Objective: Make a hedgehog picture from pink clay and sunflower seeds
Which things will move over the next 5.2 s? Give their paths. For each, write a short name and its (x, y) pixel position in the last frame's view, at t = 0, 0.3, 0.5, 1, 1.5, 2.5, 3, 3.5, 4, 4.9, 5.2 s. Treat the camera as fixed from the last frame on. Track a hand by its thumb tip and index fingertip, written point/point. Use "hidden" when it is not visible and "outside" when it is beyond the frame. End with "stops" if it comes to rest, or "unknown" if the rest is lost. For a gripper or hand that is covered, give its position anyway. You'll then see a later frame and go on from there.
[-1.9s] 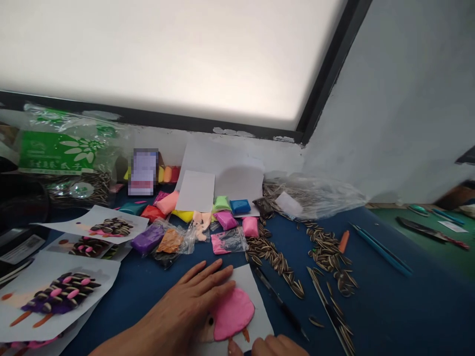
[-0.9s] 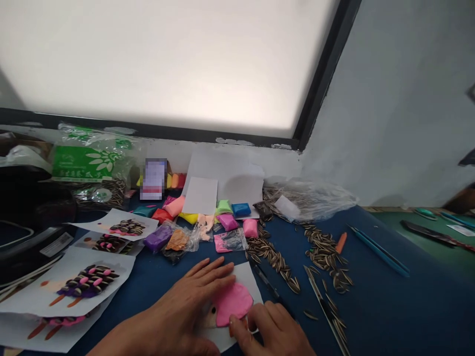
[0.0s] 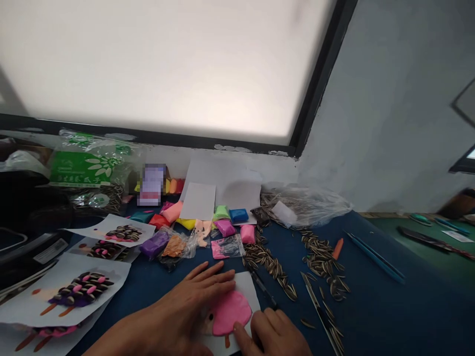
hedgehog picture sheet with pink clay: (226, 315) (226, 315) (226, 315) (226, 315) (221, 311) (228, 302) (226, 309) (227, 309) (225, 312) (224, 313) (222, 316)
left hand: outside/(238, 285) outside/(235, 285) outside/(237, 283) (210, 311)/(224, 274) (203, 270)/(216, 267) (224, 298)/(236, 291) (212, 286)/(226, 282) (213, 288)/(224, 294) (212, 294)/(225, 295) (203, 288)/(207, 291) (206, 281)/(207, 291)

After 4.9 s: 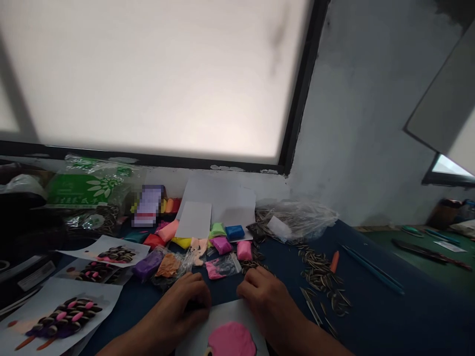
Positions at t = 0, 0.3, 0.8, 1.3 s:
left hand: (199, 311)/(203, 314) (202, 303)/(203, 314) stops
right hand: (248, 296)/(240, 305) (236, 312)/(224, 317) (243, 307)/(232, 316) (238, 318)/(223, 326)

